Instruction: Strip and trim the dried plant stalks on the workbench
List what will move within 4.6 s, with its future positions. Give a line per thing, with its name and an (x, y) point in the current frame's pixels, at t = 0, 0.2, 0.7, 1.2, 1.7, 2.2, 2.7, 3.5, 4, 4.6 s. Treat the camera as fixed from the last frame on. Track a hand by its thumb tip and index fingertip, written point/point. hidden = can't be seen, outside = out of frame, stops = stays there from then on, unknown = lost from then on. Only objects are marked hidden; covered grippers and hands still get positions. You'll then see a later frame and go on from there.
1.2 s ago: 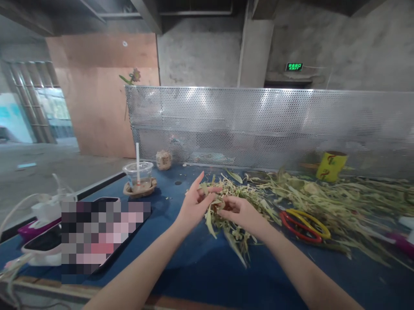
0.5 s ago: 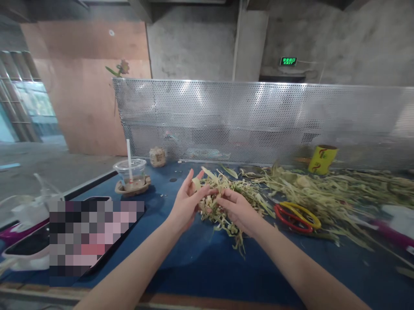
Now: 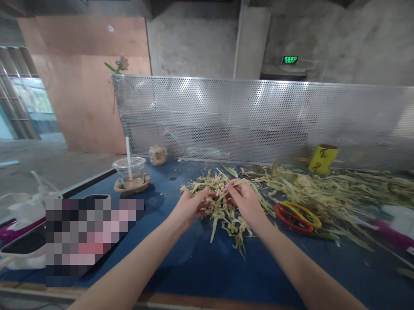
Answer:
dried plant stalk with long pale leaves: (219, 195) (217, 198) (213, 196) (210, 191) (218, 193) (218, 194) (225, 191) (225, 186) (225, 188) (223, 191)
left hand: (212, 189)/(192, 183) (212, 193)/(196, 183) (208, 193)/(167, 173) (195, 183)/(181, 174) (215, 199)/(189, 167) (214, 197)/(195, 167) (216, 205)/(207, 175) (209, 204)/(210, 173) (214, 185)/(204, 171) (224, 196)/(207, 178)
right hand: (225, 185)/(228, 189) (223, 186)/(227, 191) (225, 188)/(224, 196) (225, 190)/(223, 198) (227, 190)/(218, 191) (218, 198)/(229, 196) (227, 187)/(242, 190) (230, 185)/(243, 189) (226, 191)/(237, 197) (224, 189)/(240, 195)

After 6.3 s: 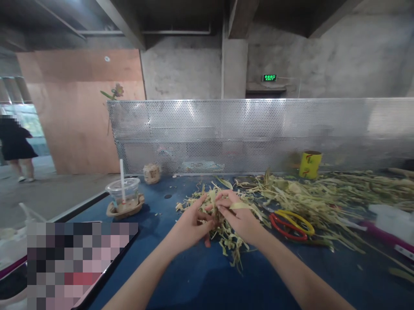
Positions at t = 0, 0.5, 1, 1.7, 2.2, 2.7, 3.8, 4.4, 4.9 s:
dried plant stalk with long pale leaves: (215, 208) (211, 205) (207, 214) (198, 208) (208, 213) (209, 213) (205, 211) (205, 210) (207, 216)
left hand: (216, 219)/(207, 192) (212, 205)/(206, 192) (205, 203)/(203, 201) (207, 204)/(197, 193) (213, 220)/(215, 208) (214, 220)/(218, 215) (207, 209)/(194, 195) (212, 214)/(188, 191) (213, 220)/(198, 201)
right hand: (219, 206)/(213, 212) (224, 201)/(214, 188) (218, 214)/(213, 203) (254, 196)/(250, 190) (215, 211)/(211, 210) (221, 205)/(217, 203) (210, 223)/(215, 215) (225, 207)/(218, 210) (231, 203)/(227, 204)

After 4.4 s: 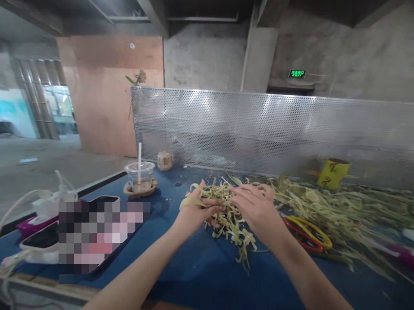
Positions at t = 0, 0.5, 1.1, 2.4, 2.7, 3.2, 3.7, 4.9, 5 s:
dried plant stalk with long pale leaves: (217, 202) (218, 208) (214, 202) (217, 205) (219, 206) (222, 208) (220, 213) (220, 223) (220, 218)
left hand: (224, 207)/(201, 181) (225, 213)/(210, 192) (216, 196)/(196, 181) (218, 207)/(211, 181) (223, 209)/(214, 181) (226, 211)/(211, 183) (221, 212)/(219, 197) (223, 228)/(219, 222) (221, 219)/(215, 216)
right hand: (238, 202)/(230, 204) (245, 199)/(241, 199) (221, 218)/(221, 220) (238, 197)/(233, 216) (241, 190)/(234, 212) (242, 191)/(232, 211) (236, 224)/(220, 214) (229, 223)/(223, 223) (229, 218)/(225, 218)

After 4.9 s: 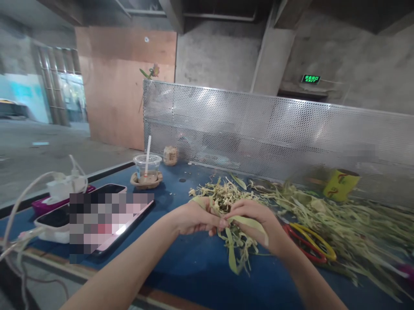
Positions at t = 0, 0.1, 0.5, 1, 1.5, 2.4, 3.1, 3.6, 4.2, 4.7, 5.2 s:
dried plant stalk with long pale leaves: (226, 220) (225, 216) (224, 206) (224, 203) (228, 207) (227, 213) (221, 218) (227, 215) (232, 205) (229, 203) (229, 206)
left hand: (228, 226)/(224, 220) (227, 217)/(221, 213) (225, 201)/(218, 203) (224, 196)/(215, 192) (226, 206)/(212, 182) (230, 217)/(220, 188) unknown
right hand: (235, 221)/(228, 221) (234, 217)/(230, 216) (229, 219)/(225, 225) (228, 221)/(215, 220) (230, 221)/(231, 224) (236, 214)/(225, 211) (230, 223)/(221, 231) (233, 216)/(232, 225) (241, 206)/(236, 207) (238, 213)/(230, 206) (237, 217)/(229, 217)

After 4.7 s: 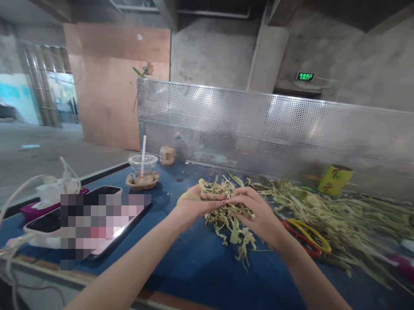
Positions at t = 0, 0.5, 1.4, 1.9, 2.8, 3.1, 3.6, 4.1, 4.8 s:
dried plant stalk with long pale leaves: (226, 201) (226, 205) (218, 223) (225, 205) (227, 208) (221, 207) (219, 218) (223, 225) (225, 212)
left hand: (225, 202)/(207, 183) (225, 201)/(211, 181) (232, 236)/(228, 197) (233, 217)/(210, 187) (230, 214)/(206, 189) (235, 215)/(229, 211) unknown
right hand: (235, 211)/(227, 205) (234, 215)/(226, 216) (228, 230)/(219, 224) (235, 204)/(243, 216) (231, 201)/(233, 211) (236, 206)/(227, 191) (225, 219)/(219, 221) (230, 231)/(225, 233) (230, 213)/(226, 213)

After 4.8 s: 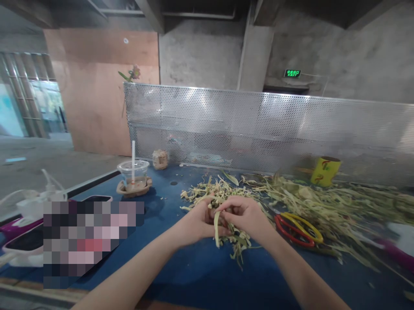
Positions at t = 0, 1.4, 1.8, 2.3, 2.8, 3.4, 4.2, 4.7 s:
dried plant stalk with long pale leaves: (217, 213) (221, 208) (218, 208) (217, 209) (218, 208) (214, 205) (216, 205) (217, 201)
right hand: (221, 213)/(217, 214) (234, 198)/(226, 187) (227, 208)/(227, 215) (223, 210)/(226, 207) (230, 208)/(225, 209) (227, 206)/(218, 209) (225, 207)/(224, 214) (225, 204)/(231, 191)

